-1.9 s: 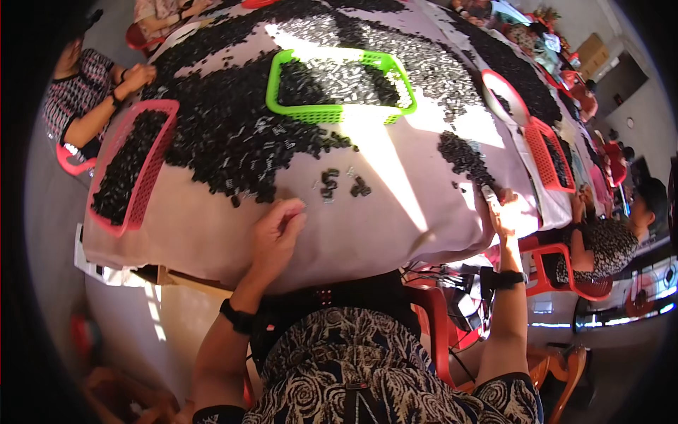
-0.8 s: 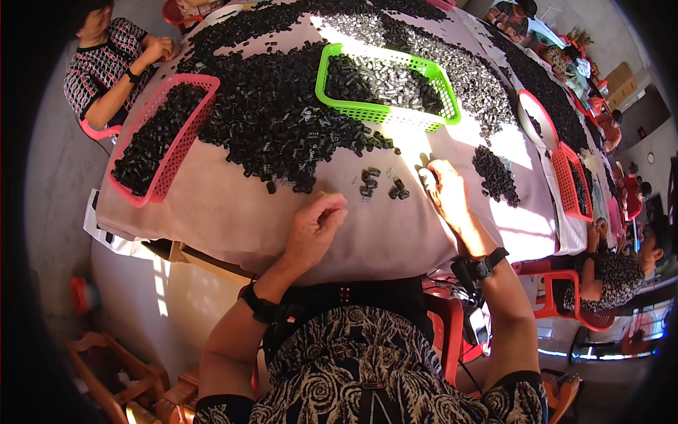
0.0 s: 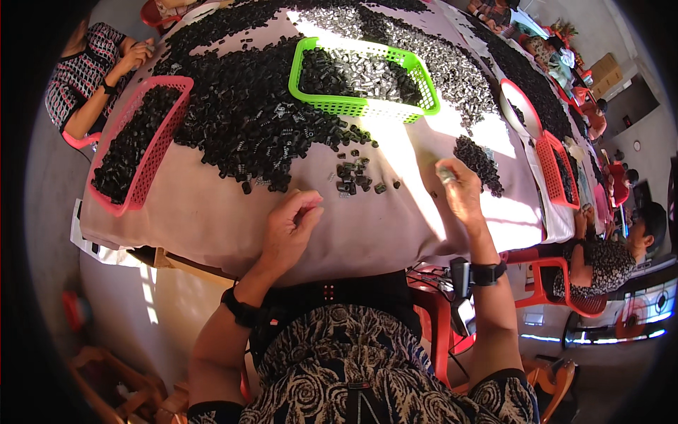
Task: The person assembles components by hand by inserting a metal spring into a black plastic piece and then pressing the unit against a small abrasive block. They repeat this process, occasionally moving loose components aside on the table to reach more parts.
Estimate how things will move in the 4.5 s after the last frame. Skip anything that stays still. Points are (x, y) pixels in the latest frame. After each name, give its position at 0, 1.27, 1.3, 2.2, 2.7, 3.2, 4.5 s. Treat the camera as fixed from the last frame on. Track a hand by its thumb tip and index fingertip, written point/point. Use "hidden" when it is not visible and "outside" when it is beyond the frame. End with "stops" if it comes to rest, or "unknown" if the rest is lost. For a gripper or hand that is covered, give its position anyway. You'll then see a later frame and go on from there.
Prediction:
small black plastic piece: (434, 195) (434, 195) (434, 195) (434, 195) (434, 195) (434, 195) (378, 188)
right hand: (438, 173)/(437, 169) (520, 205)/(515, 200) (521, 207)/(518, 202) (532, 214)/(533, 207) (538, 207)/(535, 205) (452, 191)/(450, 182) (399, 197)/(382, 181)

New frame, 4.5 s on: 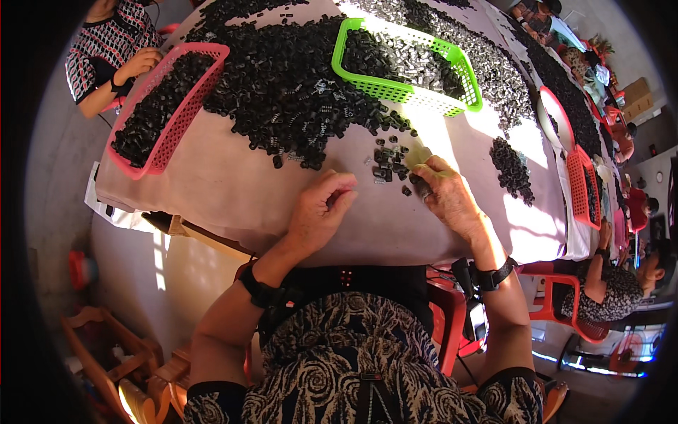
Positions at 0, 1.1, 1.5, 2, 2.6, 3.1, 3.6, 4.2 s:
black plastic piece: hidden (362, 198) (349, 182) (337, 171) (350, 181) (351, 184) (358, 188) (357, 186)
small metal spring: hidden hidden hidden hidden (377, 180) (371, 183) (365, 187) (362, 181)
left hand: (352, 196)/(355, 186) (359, 203)/(365, 198) (347, 188)/(356, 180) (336, 177)/(343, 168) (350, 188)/(354, 177) (352, 190)/(356, 180) (358, 193)/(366, 181) (355, 191)/(363, 181)
right hand: (434, 190)/(419, 171) (384, 206)/(375, 192) (423, 181)/(417, 170) (403, 195)/(387, 179) (391, 191)/(390, 182) (385, 186)/(385, 181) (382, 192)/(372, 180) (373, 188)/(367, 176)

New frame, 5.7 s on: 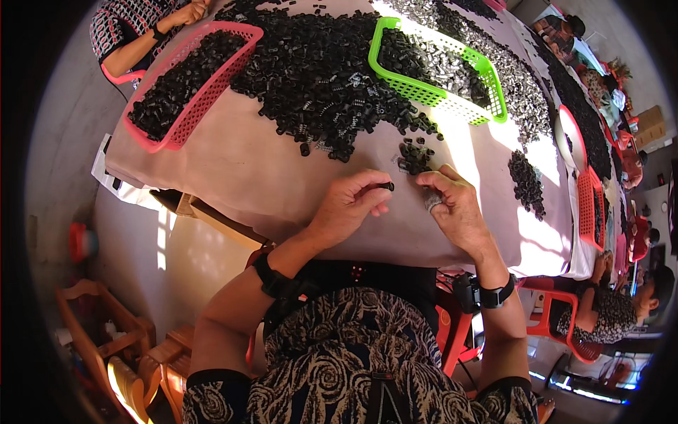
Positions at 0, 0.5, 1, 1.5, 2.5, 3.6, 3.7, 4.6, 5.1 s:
black plastic piece: (387, 187) (382, 182) (385, 185) (383, 187) (382, 187) (397, 204) hidden hidden hidden
left hand: (385, 193)/(391, 184) (382, 190)/(387, 181) (383, 191)/(389, 184) (383, 193)/(390, 184) (377, 190)/(386, 180) (394, 209)/(399, 174) (387, 197)/(390, 167) (379, 191)/(383, 179) (382, 193)/(387, 178)
right hand: (435, 204)/(423, 183) (397, 188)/(393, 173) (411, 197)/(398, 177) (413, 197)/(400, 181) (396, 199)/(397, 192) (410, 206)/(413, 219) (433, 172)/(435, 190) (440, 181)/(434, 167) (425, 190)/(424, 175)

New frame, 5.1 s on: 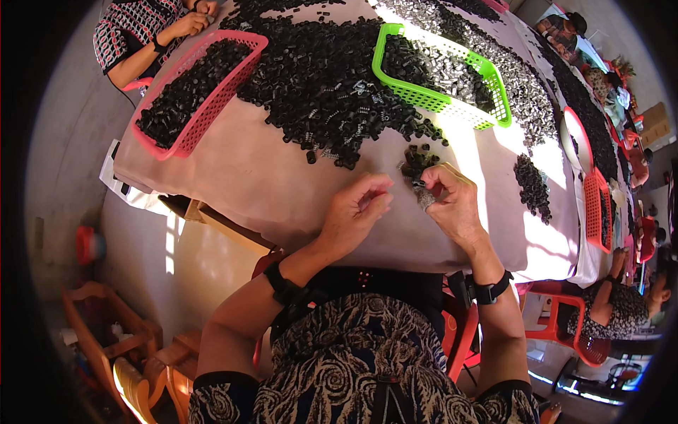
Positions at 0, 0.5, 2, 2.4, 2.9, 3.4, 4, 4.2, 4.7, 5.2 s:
black plastic piece: (421, 183) (399, 194) (365, 167) (385, 185) (387, 188) (385, 190) (389, 192) (390, 193) (392, 195) (396, 198)
small metal spring: hidden hidden (379, 181) (397, 172) (392, 183) hidden hidden hidden hidden hidden
left hand: (388, 200)/(392, 185) (394, 204)/(398, 187) (363, 171)/(369, 162) (382, 192)/(389, 181) (386, 193)/(393, 185) (384, 196)/(389, 189) (389, 198)/(394, 191) (388, 199)/(394, 191) (392, 202)/(397, 193) (395, 204)/(400, 198)
right hand: (430, 196)/(429, 181) (399, 205)/(404, 191) (395, 193)/(387, 183) (413, 186)/(405, 169) (409, 200)/(400, 179) (415, 207)/(413, 178) (466, 192)/(464, 184) (471, 187)/(469, 179) (461, 194)/(459, 185) (457, 196)/(457, 186)

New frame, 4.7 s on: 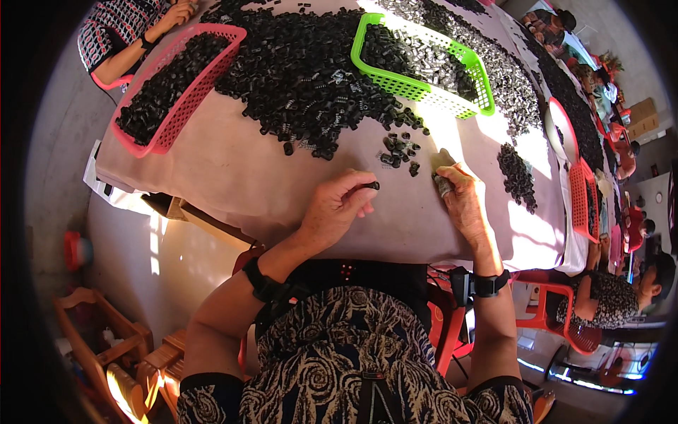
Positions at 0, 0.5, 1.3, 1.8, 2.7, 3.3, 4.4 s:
black plastic piece: (372, 185) (376, 188) (377, 190) (377, 194) (384, 204) hidden hidden
small black plastic piece: (435, 176) (431, 179) (377, 191) hidden hidden hidden hidden
left hand: (372, 192)/(377, 183) (375, 194)/(381, 188) (375, 197)/(381, 188) (372, 199)/(380, 190) (377, 208)/(383, 202) (389, 227)/(401, 211) (368, 192)/(371, 179)
right hand: (444, 183)/(441, 174) (439, 185)/(439, 176) (402, 198)/(393, 182) (400, 205)/(396, 192) (402, 209)/(400, 205) (391, 222)/(382, 224) (410, 164)/(402, 151)

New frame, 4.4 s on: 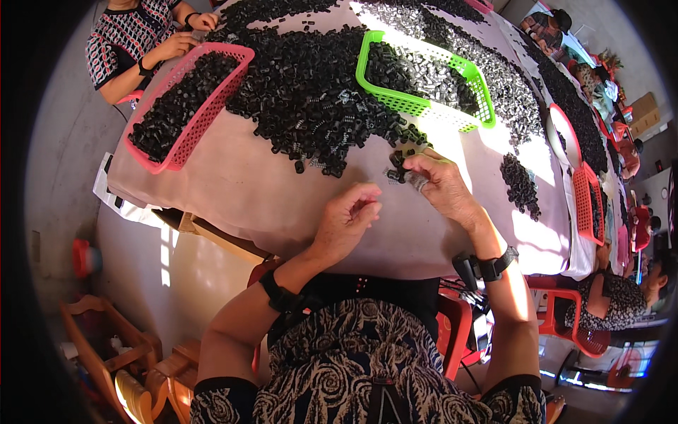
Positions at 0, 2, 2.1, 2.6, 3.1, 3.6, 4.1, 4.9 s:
right hand: (416, 179)/(409, 166) (406, 201)/(393, 188) (405, 201)/(392, 188) (397, 196)/(390, 185) (397, 206)/(389, 189) (394, 212)/(392, 192) stops

